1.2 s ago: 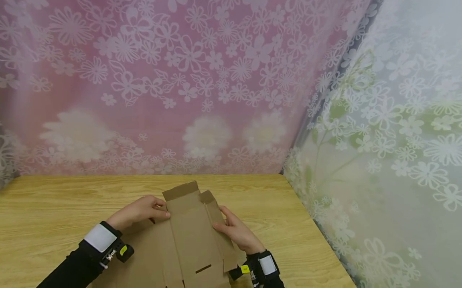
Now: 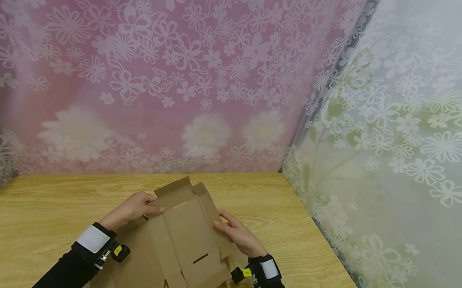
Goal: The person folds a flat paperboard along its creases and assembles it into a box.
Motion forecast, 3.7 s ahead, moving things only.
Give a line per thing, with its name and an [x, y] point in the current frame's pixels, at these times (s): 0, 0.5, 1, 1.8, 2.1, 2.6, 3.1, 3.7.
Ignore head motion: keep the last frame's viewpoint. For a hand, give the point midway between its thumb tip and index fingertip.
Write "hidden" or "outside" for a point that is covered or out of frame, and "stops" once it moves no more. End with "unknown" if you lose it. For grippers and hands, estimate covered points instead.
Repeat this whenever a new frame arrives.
brown cardboard box blank: [165, 245] [167, 231] [169, 217] [176, 208] [178, 209] [179, 218] [176, 226] [176, 229]
left hand: [163, 212] [159, 199] [153, 198] [152, 197] [151, 202] [141, 187] [156, 170] [171, 176]
right hand: [215, 216] [222, 214] [223, 209] [213, 196] [214, 199] [212, 203] [210, 211] [207, 215]

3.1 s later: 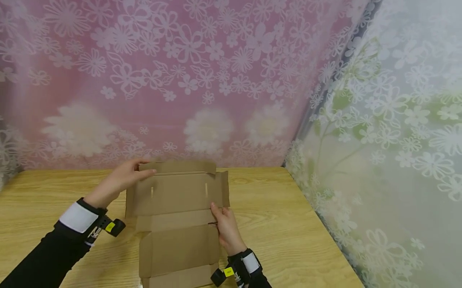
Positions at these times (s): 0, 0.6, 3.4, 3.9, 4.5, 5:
brown cardboard box blank: [179, 221] [179, 224] [181, 223] [181, 224] [181, 227] [182, 233]
left hand: [158, 165] [174, 171] [182, 188] [182, 197] [180, 200] [179, 200]
right hand: [213, 206] [210, 210] [180, 254] unknown

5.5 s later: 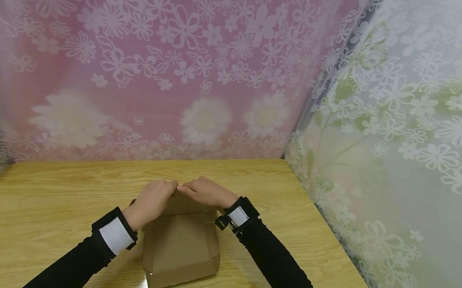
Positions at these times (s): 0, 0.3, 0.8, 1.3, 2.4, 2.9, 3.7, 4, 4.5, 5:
left hand: [178, 194] [178, 197] [174, 205] [170, 204] [169, 206] [154, 198] [158, 227] [161, 225] [132, 219] [145, 230]
right hand: [180, 190] [179, 195] [179, 198] [179, 201] [158, 210] stops

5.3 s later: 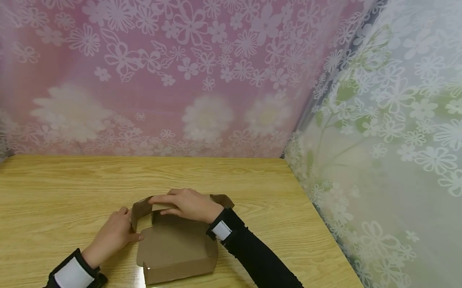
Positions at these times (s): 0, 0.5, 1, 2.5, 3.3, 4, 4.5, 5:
right hand: [158, 207] [159, 206] [163, 203] [170, 204] stops

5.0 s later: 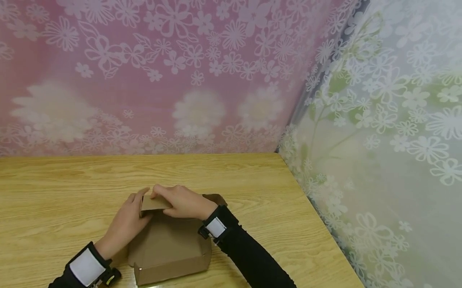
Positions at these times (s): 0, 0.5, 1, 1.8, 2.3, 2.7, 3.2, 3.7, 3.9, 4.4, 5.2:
left hand: [155, 202] [162, 195] [177, 200] [201, 203] [202, 201] [202, 201] [202, 199] [203, 199] [204, 198] [206, 198] [208, 199]
right hand: [161, 204] [170, 203] [193, 200] [195, 199] [216, 202] [211, 218] [206, 214] [204, 214] [206, 217] [220, 215] [209, 219]

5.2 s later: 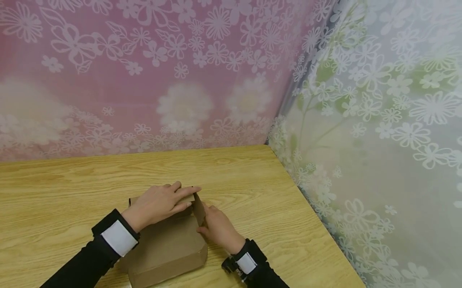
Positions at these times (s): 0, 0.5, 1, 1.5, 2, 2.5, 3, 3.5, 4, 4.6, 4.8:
right hand: [201, 216] [198, 219] [198, 202] [194, 203] [193, 200] [193, 200] [193, 199] [194, 200] [194, 199] [194, 202] [194, 207]

